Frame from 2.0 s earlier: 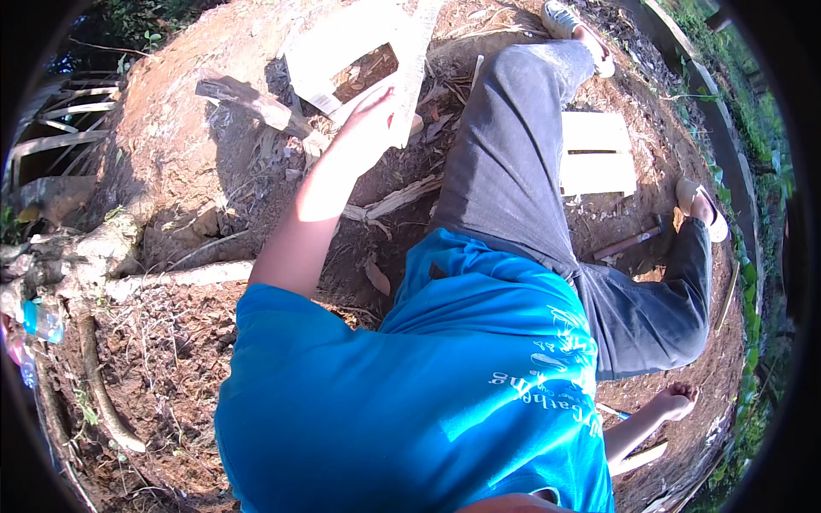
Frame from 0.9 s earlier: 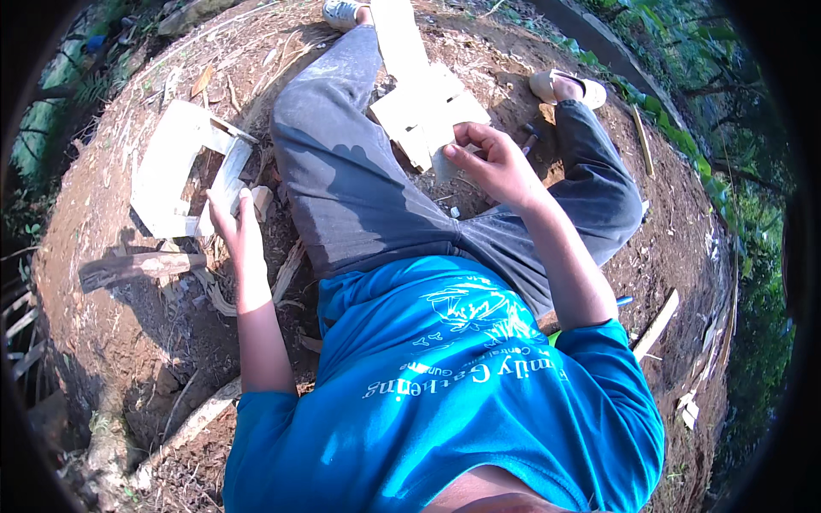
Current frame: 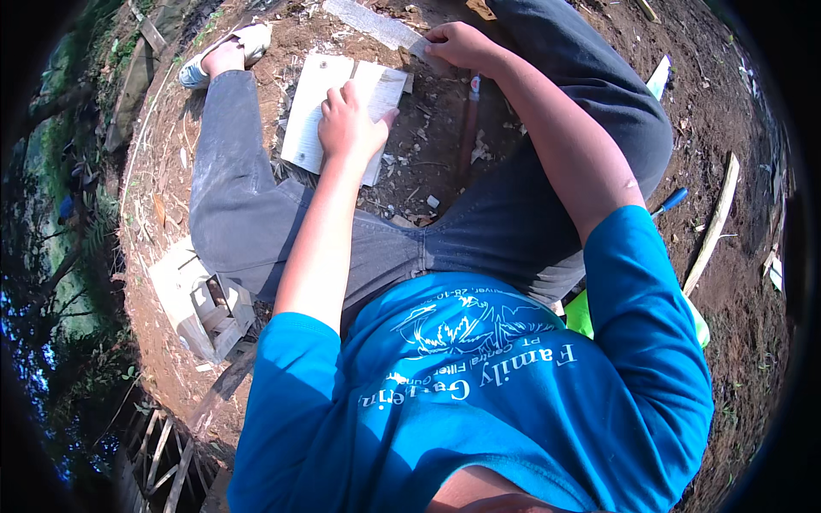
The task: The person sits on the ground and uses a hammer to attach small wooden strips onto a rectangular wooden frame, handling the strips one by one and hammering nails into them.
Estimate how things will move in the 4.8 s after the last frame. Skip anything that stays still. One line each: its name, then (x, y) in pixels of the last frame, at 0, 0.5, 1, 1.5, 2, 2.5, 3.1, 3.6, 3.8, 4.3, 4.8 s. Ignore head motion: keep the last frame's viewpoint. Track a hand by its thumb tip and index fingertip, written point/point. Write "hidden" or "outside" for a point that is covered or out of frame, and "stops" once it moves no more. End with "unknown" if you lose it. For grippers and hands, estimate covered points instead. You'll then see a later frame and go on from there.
long thin wooden strip: (387, 32) (437, 56) (432, 80) (425, 85) (418, 85) (415, 77) (420, 77) (418, 77) (418, 77) (419, 78) (411, 76)
left hand: (391, 116)/(350, 85) (390, 112)/(347, 79) (393, 112)/(355, 78) (396, 112)/(364, 88) (393, 113)/(364, 86) (396, 111)/(365, 88) (397, 109)/(367, 86) stops
right hand: (425, 51)/(423, 40) (481, 71)/(478, 61) (484, 92)/(479, 81) (456, 105)/(457, 73) (437, 104)/(439, 73) (438, 98)/(436, 66) (438, 97)/(439, 64) (439, 95)/(439, 63) (441, 98)/(441, 65) (435, 95)/(438, 62) (431, 84)/(434, 67)

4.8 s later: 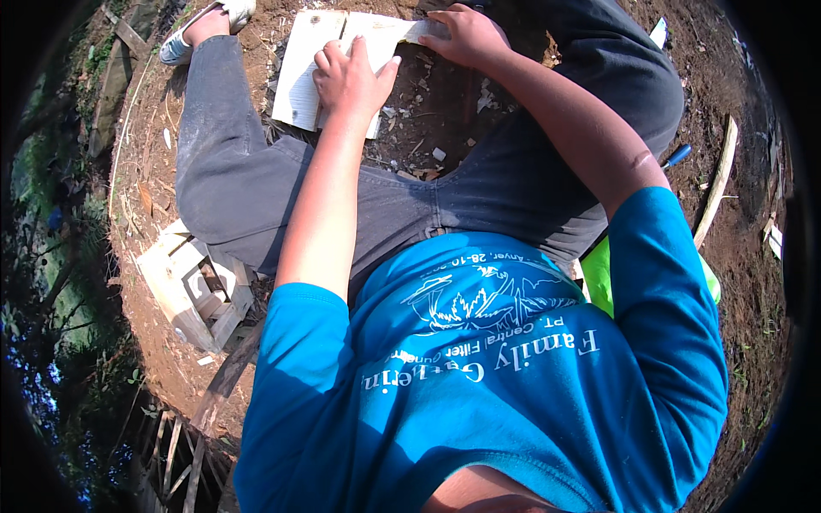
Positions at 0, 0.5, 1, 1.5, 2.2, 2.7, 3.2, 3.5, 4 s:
long thin wooden strip: (408, 31) (410, 30) (409, 29) (421, 24) (462, 20) (424, 47) (396, 70) (405, 93) (423, 105)
left hand: (392, 64)/(359, 39) (382, 64)/(348, 35) (378, 64)/(346, 32) (374, 65)/(332, 24) (375, 65)/(338, 26) (408, 51)/(379, 10) (373, 88)/(334, 71) (391, 106)/(356, 83) (412, 106)/(389, 109)
right hand: (430, 38)/(431, 22) (438, 27)/(435, 18) (441, 38)/(439, 29) (456, 36)/(461, 35) (462, 20)/(463, 30) (443, 57)/(437, 52) (446, 22)/(460, 8) (427, 94)/(432, 81) (435, 110)/(444, 96)

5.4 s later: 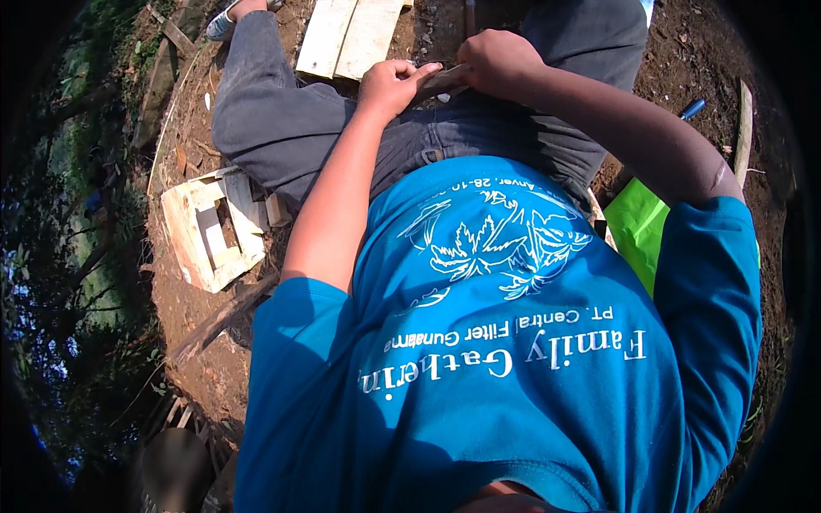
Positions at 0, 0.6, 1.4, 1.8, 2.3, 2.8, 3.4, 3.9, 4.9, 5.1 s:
long thin wooden strip: (445, 80) (454, 83) (401, 30) (417, 52) (418, 74) (405, 40) (407, 24) (468, 20) (440, 23) (431, 22)
thin wood splinter: hidden (376, 71) (346, 54) (327, 44) stops
left hand: (439, 69)/(417, 85) (354, 31)/(370, 48) (388, 31)/(373, 29) (404, 56)/(387, 66) (408, 77)/(397, 85) (397, 31)/(387, 54) (395, 16)/(428, 18) (400, 38)/(361, 12) (405, 23)/outside (383, 16)/outside
right hand: (469, 73)/(475, 67) (482, 75)/(499, 68) (405, 37)/(413, 24) (423, 52)/(427, 52) (427, 72)/(435, 69) (407, 51)/(422, 51) (406, 13)/(411, 16) (473, 18)/(472, 13) (454, 24)/(447, 20) (445, 23)/(442, 14)

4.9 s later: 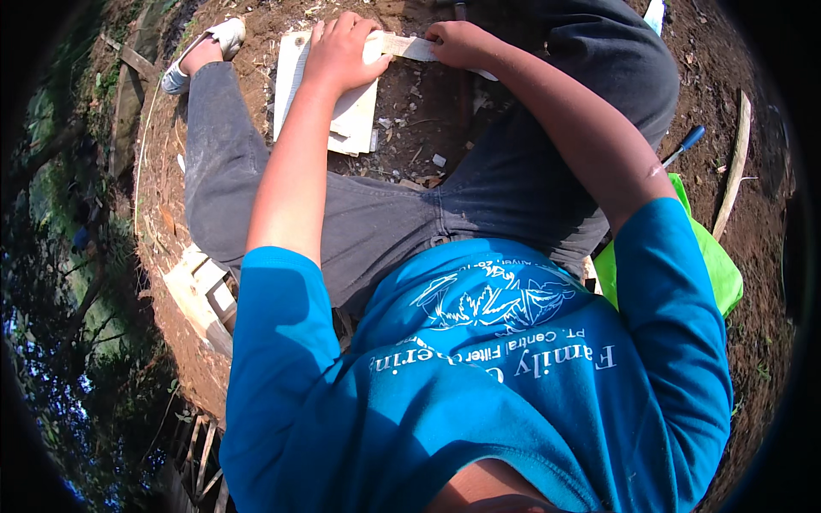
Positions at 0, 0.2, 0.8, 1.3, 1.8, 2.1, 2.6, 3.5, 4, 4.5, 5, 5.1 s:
long thin wooden strip: (421, 49) (409, 46) (393, 38) (372, 27) (374, 24) (369, 26) (366, 31) (367, 31) (372, 28) (366, 30) (357, 39) (358, 38)
rectangular frame with two pale planks: (328, 92) (328, 92) (325, 103) (324, 106) (309, 109) (311, 113) (313, 115) (316, 114) (319, 112) (323, 108) (328, 106) (329, 104)
left hand: (382, 54)/(375, 23) (356, 49)/(341, 6) (331, 79)/(290, 46) (329, 83)/(279, 59) (318, 73)/(299, 44) (319, 79)/(303, 50) (320, 77)/(304, 50) (320, 76)/(301, 54) (322, 74)/(302, 52) stops
right hand: (435, 48)/(427, 41) (426, 48)/(420, 34) (413, 47)/(412, 39) (390, 25)/(370, 14) (390, 29)/(370, 16) (389, 28)/(366, 14) (380, 36)/(361, 20) (376, 39)/(361, 26) (379, 37)/(362, 21) (376, 38)/(357, 22) (369, 43)/(348, 28) (371, 42)/(349, 28)

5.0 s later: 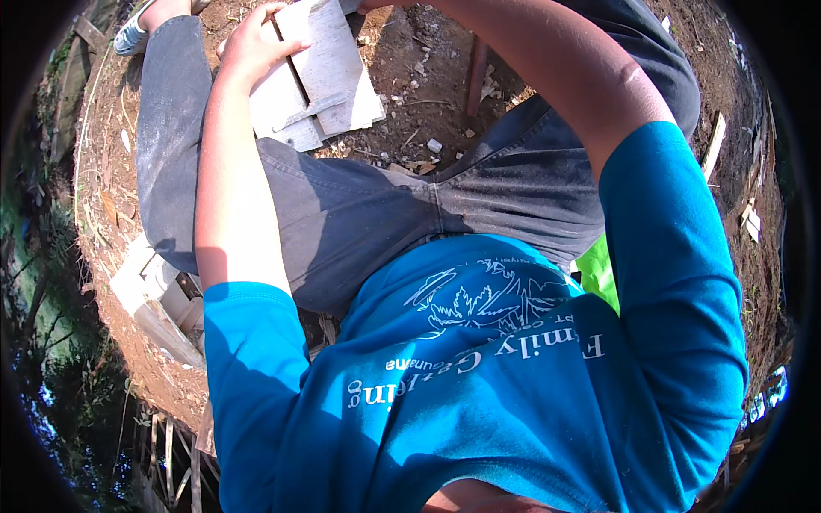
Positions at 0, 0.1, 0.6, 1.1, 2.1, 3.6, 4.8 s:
long thin wooden strip: (349, 5) (348, 4) (348, 8) outside outside stops
wooden-handled hammer: (478, 64) (478, 64) (478, 64) (478, 64) (478, 64) (694, 102) (675, 94)
left hand: (302, 45)/(281, 7) (301, 44)/(281, 6) (303, 41)/(286, 5) (312, 31)/outside (331, 32)/(326, 8) (500, 20)/(509, 14) outside/(293, 2)
right hand: (361, 11)/outside (363, 10)/outside (362, 8)/outside (339, 53)/(334, 30) (474, 3)/(504, 11) (709, 88)/(697, 82) (683, 54)/(666, 47)

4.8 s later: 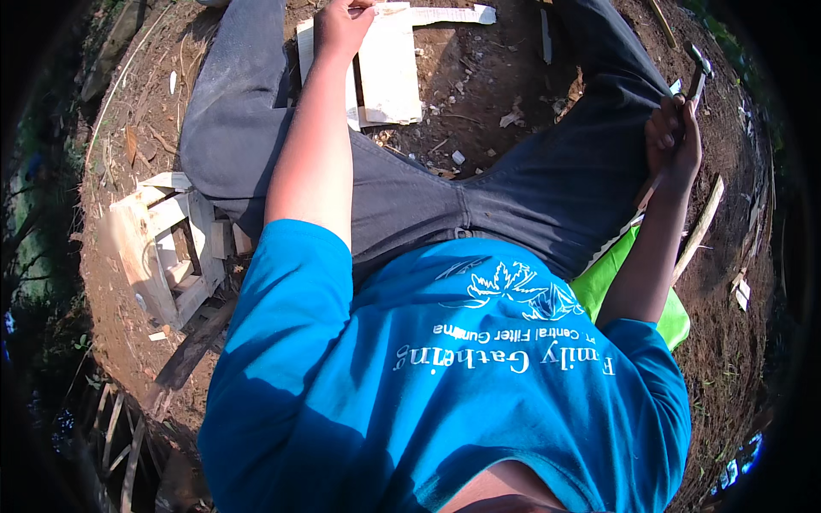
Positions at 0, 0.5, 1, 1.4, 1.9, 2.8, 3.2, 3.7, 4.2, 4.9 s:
wooden-handled hammer: (677, 135) (450, 20) (416, 15) (414, 14) (430, 13) (453, 36) (454, 41) (441, 57) stops
left hand: (375, 7)/(367, 9) (374, 5)/outside (375, 5)/outside (373, 5)/outside (378, 4)/outside (371, 11)/(370, 1) (370, 11)/(368, 6) (339, 11)/outside (368, 55)/(361, 4) (365, 54)/(348, 3)
right hand: (687, 104)/(673, 98) (444, 17)/(453, 30) (416, 22)/(426, 25) (414, 14)/(424, 18) (417, 19)/(429, 24) (444, 37)/(449, 47) (439, 40)/(441, 44) (408, 70)/(437, 64) (403, 74)/(429, 61) (401, 75)/(427, 62)

